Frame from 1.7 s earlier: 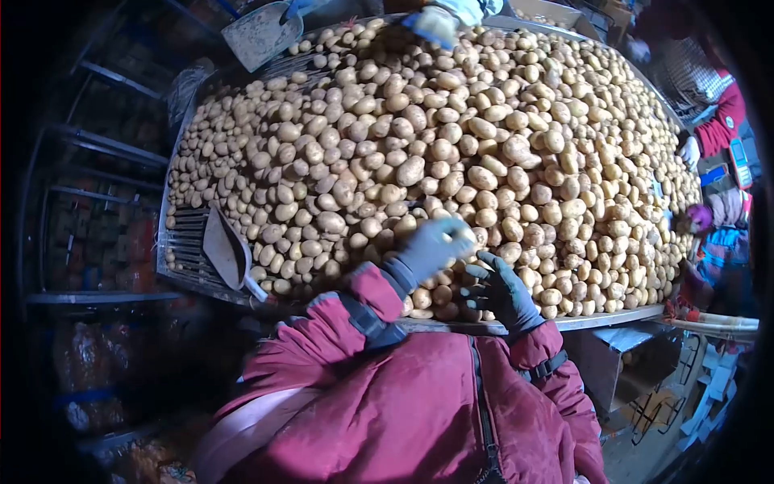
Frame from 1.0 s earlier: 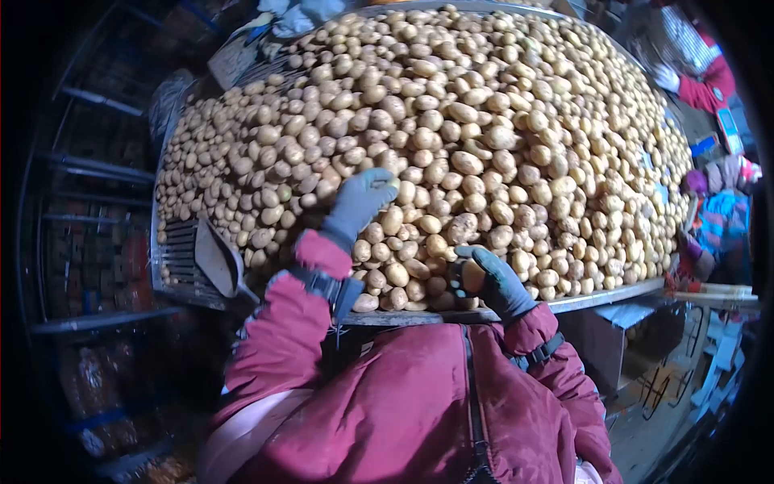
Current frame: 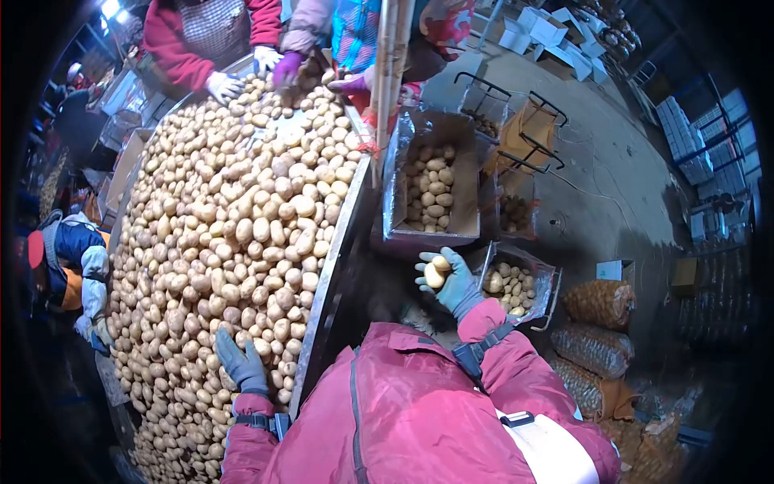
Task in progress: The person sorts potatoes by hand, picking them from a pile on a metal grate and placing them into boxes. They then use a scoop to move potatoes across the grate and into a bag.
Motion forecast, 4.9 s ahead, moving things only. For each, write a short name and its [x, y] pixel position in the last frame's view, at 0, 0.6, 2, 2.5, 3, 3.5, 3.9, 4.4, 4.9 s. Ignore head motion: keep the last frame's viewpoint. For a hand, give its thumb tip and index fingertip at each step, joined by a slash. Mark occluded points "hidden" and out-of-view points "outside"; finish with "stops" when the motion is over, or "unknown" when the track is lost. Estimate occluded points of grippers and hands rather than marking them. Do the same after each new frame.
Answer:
round tan potato: hidden hidden [173, 332] [256, 371] [264, 362] [279, 345] [291, 344] [298, 346] [347, 294]
large pale potato: hidden hidden hidden [204, 384] [227, 360] [252, 337] [268, 336] [265, 337] [320, 269]
left hand: [247, 342]/[221, 328] [248, 343]/[224, 329] [211, 410]/[205, 403] [201, 384]/[197, 376] [220, 368]/[222, 353] [262, 354]/[245, 324] [263, 350]/[256, 332] [262, 350]/[254, 331] [280, 332]/[276, 317]
right hand: [449, 247]/[422, 254] [453, 187]/[439, 190] [163, 329]/[163, 323] [239, 363]/[241, 364] [249, 343]/[248, 348] [264, 315]/[260, 330] [271, 335]/[262, 328] [272, 335]/[269, 333] [325, 267]/[321, 271]

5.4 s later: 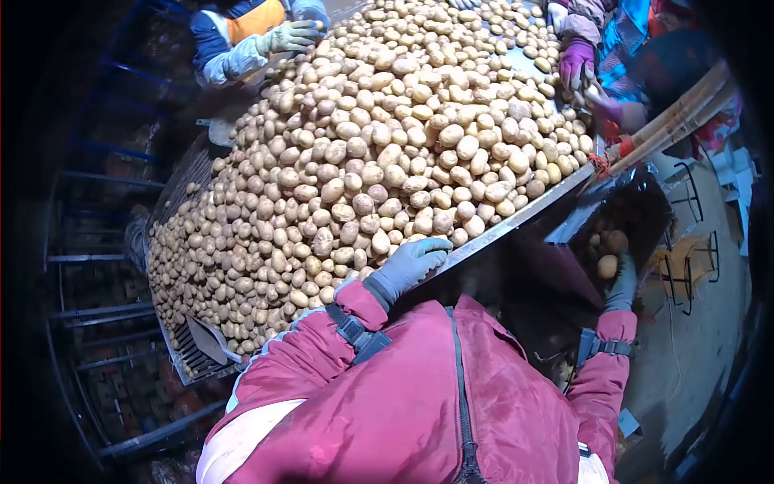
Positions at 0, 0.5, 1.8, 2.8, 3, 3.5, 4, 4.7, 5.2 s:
oval blemished potato: hidden hidden hidden hidden hidden hidden [316, 181] [394, 203] [428, 220]
left hand: [443, 259]/[448, 249] [341, 200]/[329, 181] [347, 236]/[341, 216] [327, 215]/[331, 208] [337, 220]/[337, 206] [290, 241]/[280, 228] [316, 191]/[310, 176] [388, 208]/[392, 186] [388, 150]/[376, 129]
right hand: [625, 245]/[617, 240] [487, 227]/[480, 217] [374, 215]/[377, 204] [600, 351]/[603, 348] [602, 320]/[602, 316] [346, 269]/[349, 265] [353, 271]/[348, 271] [400, 181]/[388, 194] [415, 202]/[406, 203]

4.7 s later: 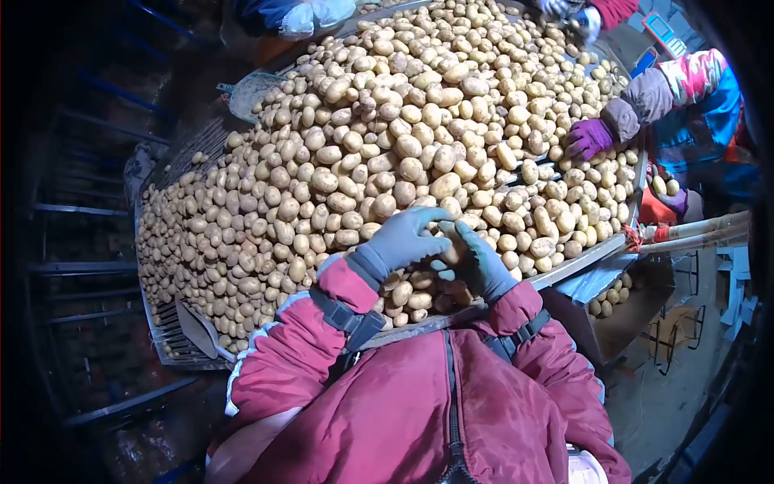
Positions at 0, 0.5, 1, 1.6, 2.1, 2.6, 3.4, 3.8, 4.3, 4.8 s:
oval blemished potato: [450, 246] [483, 273] [489, 243] [468, 274] [525, 338] [549, 372] hidden hidden hidden hidden
left hand: [444, 252]/[449, 225] [439, 173]/[429, 146] [388, 221]/[379, 202] [373, 238]/[370, 224] [374, 232]/[370, 219] [374, 232]/[369, 220] [371, 228]/[369, 217] [377, 244]/[374, 230] [314, 322]/[307, 311] [265, 366]/[257, 360]
right hand: [462, 225]/[443, 233] [474, 251]/[463, 250] [485, 208]/[464, 208] [480, 242]/[454, 238] [550, 310]/[516, 306] [559, 358]/[555, 349] [573, 408]/[576, 404] [563, 345]/[560, 337] [383, 302]/[378, 292] [339, 332]/[335, 328]

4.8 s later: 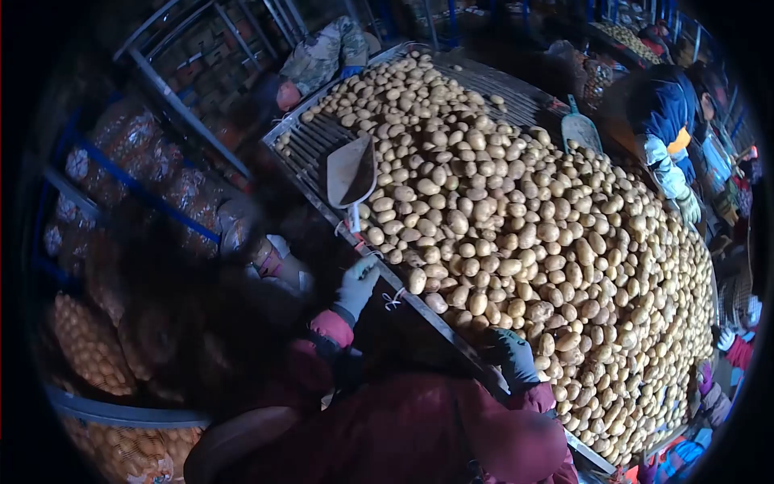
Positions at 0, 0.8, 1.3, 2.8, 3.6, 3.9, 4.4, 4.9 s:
white plastic scoop: [351, 173] [361, 179] [364, 157] [289, 104] [360, 106] [398, 111] [502, 136] [514, 130]
left hand: [379, 273]/[378, 261] [356, 191]/[341, 176] [361, 181]/[348, 167] [290, 107]/[290, 111] [368, 109]/[376, 113] [410, 114]/[418, 117] [514, 133]/[520, 129] [388, 123]/[397, 119]
right hand: [495, 339]/[489, 332] [407, 261]/[404, 261] [380, 218]/[390, 208] [290, 149]/[291, 152] [352, 138]/[355, 139] [391, 146]/[391, 148] [494, 181]/[494, 185] [486, 183]/[489, 175]

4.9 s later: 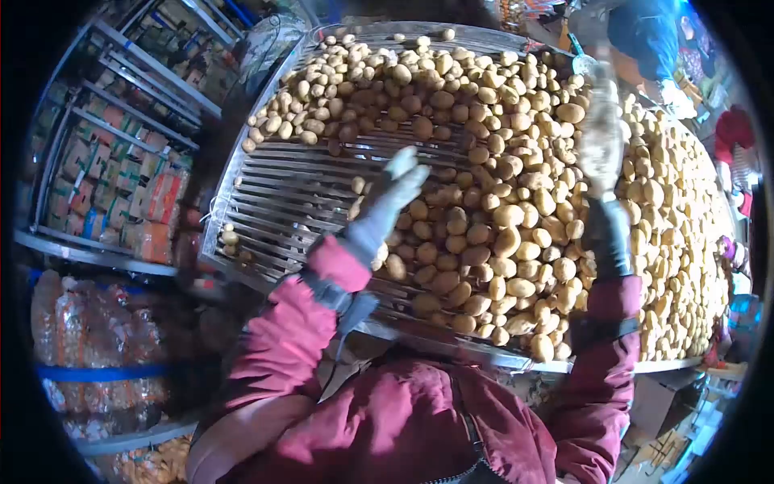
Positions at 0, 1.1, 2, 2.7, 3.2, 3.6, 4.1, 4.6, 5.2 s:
white plastic scoop: [600, 131] [447, 213] [685, 195] [476, 243] [375, 280] [496, 279] [594, 267] [685, 187] [280, 166]
left hand: [425, 172]/[414, 151] [458, 223]/[453, 212] [698, 192]/[681, 188] [469, 265]/[468, 251] [413, 299]/[347, 268] [530, 322]/[491, 282] [630, 297]/[584, 250] [699, 242]/[675, 189] [315, 192]/[267, 191]
right hand: [584, 210]/[583, 197] [467, 290]/[467, 290] [671, 255]/[672, 256] [501, 319]/[499, 314] [409, 343]/[412, 337] [510, 359]/[508, 355] [591, 340]/[588, 337] [659, 277]/[658, 273] [323, 239]/[323, 232]

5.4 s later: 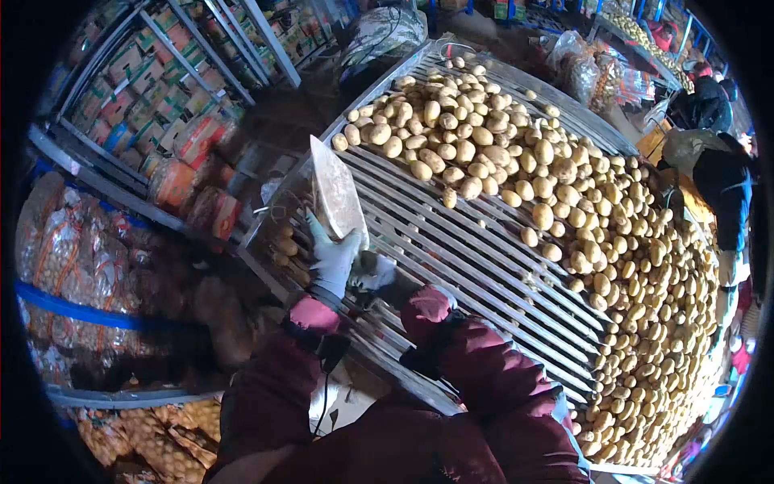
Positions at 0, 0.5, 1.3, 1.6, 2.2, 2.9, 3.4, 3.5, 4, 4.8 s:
white plastic scoop: [337, 194] [341, 143] [500, 171] [577, 226] [716, 314] [524, 235] [355, 105] [366, 95] [445, 91] [655, 219]
left hand: [363, 231]/[319, 211] [353, 176]/[316, 145] [509, 218]/[502, 219] [581, 263]/[577, 263] [704, 345]/[703, 308] [517, 277]/[519, 277] [349, 129]/[329, 100] [358, 117]/[341, 91] [443, 120]/[428, 95] [650, 247]/[643, 236]
right hand: [352, 270]/[353, 263] [339, 213]/[341, 210] [490, 250]/[492, 250] [568, 296]/[567, 296] [699, 360]/[694, 360] [512, 322]/[519, 318] [461, 291]/[462, 276] [477, 301]/[478, 287] [534, 335]/[530, 326] [591, 420]/[590, 408]

